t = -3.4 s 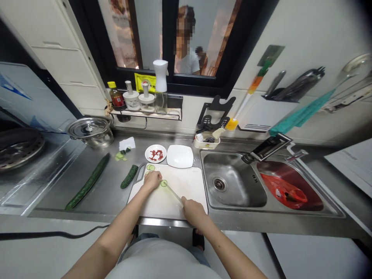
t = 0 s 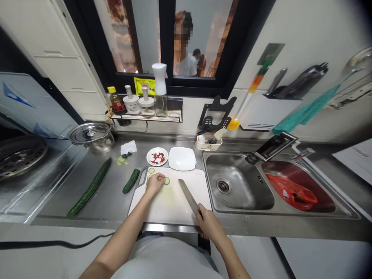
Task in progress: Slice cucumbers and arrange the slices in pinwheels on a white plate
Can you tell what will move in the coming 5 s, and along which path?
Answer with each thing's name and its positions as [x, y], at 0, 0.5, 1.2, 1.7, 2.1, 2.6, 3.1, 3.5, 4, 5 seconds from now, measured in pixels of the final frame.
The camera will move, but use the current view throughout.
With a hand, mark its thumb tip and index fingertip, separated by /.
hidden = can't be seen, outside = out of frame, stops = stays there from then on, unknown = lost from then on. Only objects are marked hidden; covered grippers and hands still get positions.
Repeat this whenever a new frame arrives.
kitchen knife with black handle: [192, 202] [184, 205] [182, 204] [181, 204] [180, 202] [180, 202] [180, 202] [180, 203] [180, 202] [195, 203]
right hand: [199, 211]/[196, 213] [191, 213]/[189, 214] [190, 213]/[187, 213] [190, 215]/[186, 211] [187, 212]/[184, 209] [188, 212]/[184, 209] [187, 211]/[184, 208] [188, 212]/[185, 209] [188, 212]/[185, 209] [200, 211]/[199, 214]

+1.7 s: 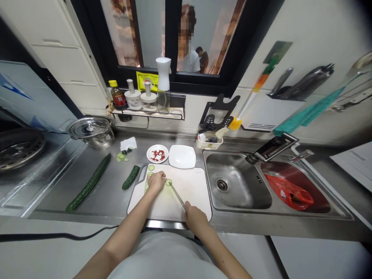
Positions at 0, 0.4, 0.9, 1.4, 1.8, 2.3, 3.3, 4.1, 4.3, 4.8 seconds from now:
kitchen knife with black handle: [181, 201] [180, 199] [180, 200] [180, 199] [180, 200] [180, 200] [195, 200] stops
thin cucumber slice: [169, 182] [169, 182] [169, 182] [169, 182] [169, 182] [169, 182] [169, 182] [159, 197] [152, 197] [148, 196]
left hand: [165, 178]/[165, 177] [165, 178]/[164, 177] [166, 178]/[165, 177] [166, 178]/[165, 177] [166, 178]/[165, 177] [165, 178]/[165, 177] [167, 182]/[167, 180] [157, 195]/[155, 197] [149, 196]/[149, 198] [143, 195]/[144, 195]
right hand: [190, 212]/[186, 209] [187, 209]/[184, 207] [188, 209]/[184, 206] [187, 209]/[184, 206] [188, 210]/[184, 207] [188, 209]/[185, 207] [200, 209]/[198, 212] [198, 205]/[197, 207] stops

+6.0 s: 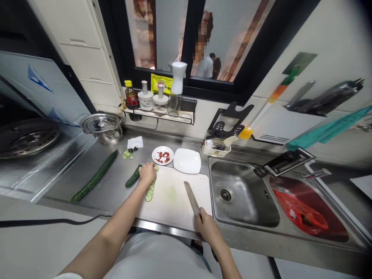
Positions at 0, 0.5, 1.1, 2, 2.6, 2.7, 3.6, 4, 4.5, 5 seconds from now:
kitchen knife with black handle: [195, 205] [194, 205] [191, 207] [185, 207] [183, 205] [184, 205] [182, 202] stops
thin cucumber slice: [156, 168] [167, 184] [170, 186] stops
left hand: [155, 168]/[155, 167] [168, 180]/[170, 181] stops
right hand: [199, 214]/[197, 215] [199, 214]/[197, 215] [196, 216]/[194, 217] [192, 218]/[189, 216] [192, 217]/[187, 212] [191, 216]/[187, 212] [190, 212]/[186, 209] stops

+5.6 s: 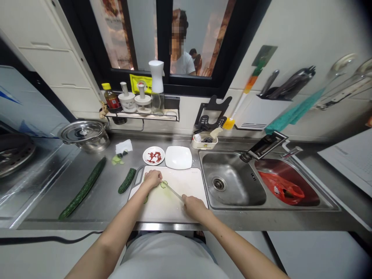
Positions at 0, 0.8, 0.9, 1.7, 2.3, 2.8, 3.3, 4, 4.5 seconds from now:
kitchen knife with black handle: [178, 195] [182, 202] [181, 203] [181, 203] [194, 197] [201, 193] [201, 192] [199, 189] [199, 189]
thin cucumber slice: [164, 184] [165, 184] [165, 184] [146, 196] [143, 202] stops
left hand: [161, 181]/[161, 179] [161, 182]/[162, 182] [161, 182]/[162, 182] [144, 195]/[143, 193] [139, 200]/[140, 197] [159, 183]/[160, 180] [163, 176]/[164, 172] [166, 167]/[165, 166] [167, 166]/[168, 168]
right hand: [189, 204]/[184, 202] [190, 212]/[187, 211] [190, 212]/[187, 211] [189, 210]/[187, 211] [196, 200]/[196, 201] [202, 196]/[205, 194] [200, 196]/[206, 195] [194, 165]/[196, 166] [190, 164]/[193, 165]

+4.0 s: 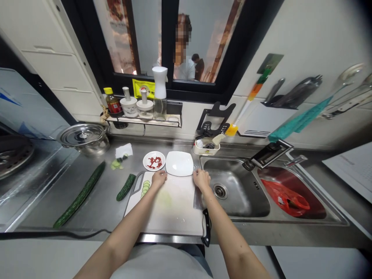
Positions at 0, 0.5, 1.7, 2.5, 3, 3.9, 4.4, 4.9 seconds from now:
white rounded square plate: [180, 164] [180, 163] [175, 193] [171, 197] stops
thin cucumber slice: [141, 211] [141, 211] [141, 211] [141, 211] [140, 212] [165, 201] [168, 198] [169, 196]
left hand: [166, 174]/[165, 172] [168, 172]/[168, 174] [157, 205]/[156, 208] [153, 211]/[152, 215] [141, 212]/[136, 210] [164, 198]/[162, 197] [163, 193]/[163, 195] [168, 194]/[167, 188]
right hand: [195, 172]/[196, 173] [190, 171]/[194, 172] [190, 201]/[194, 207] [186, 208]/[188, 212] [189, 204]/[191, 206] [172, 197]/[169, 195] stops

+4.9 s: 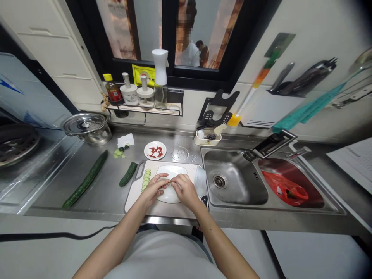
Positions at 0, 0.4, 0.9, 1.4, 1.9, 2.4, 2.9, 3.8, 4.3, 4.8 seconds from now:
thin cucumber slice: [169, 182] [168, 178] [169, 177] [170, 177] [170, 176] [171, 176] [171, 173] stops
left hand: [169, 180]/[168, 175] [170, 180]/[167, 173] [170, 179]/[169, 172] [169, 179]/[169, 173] [168, 177]/[170, 174] [169, 176]/[171, 174] [170, 172]/[171, 170] [170, 171]/[171, 168] [163, 172]/[164, 169] [141, 187]/[140, 187]
right hand: [173, 182]/[169, 184] [171, 183]/[170, 184] [173, 181]/[171, 184] [173, 181]/[171, 184] [173, 179]/[173, 180] [173, 182]/[173, 182] [173, 177]/[173, 178] [173, 175]/[173, 175] [175, 178]/[174, 178] [176, 181]/[174, 181]

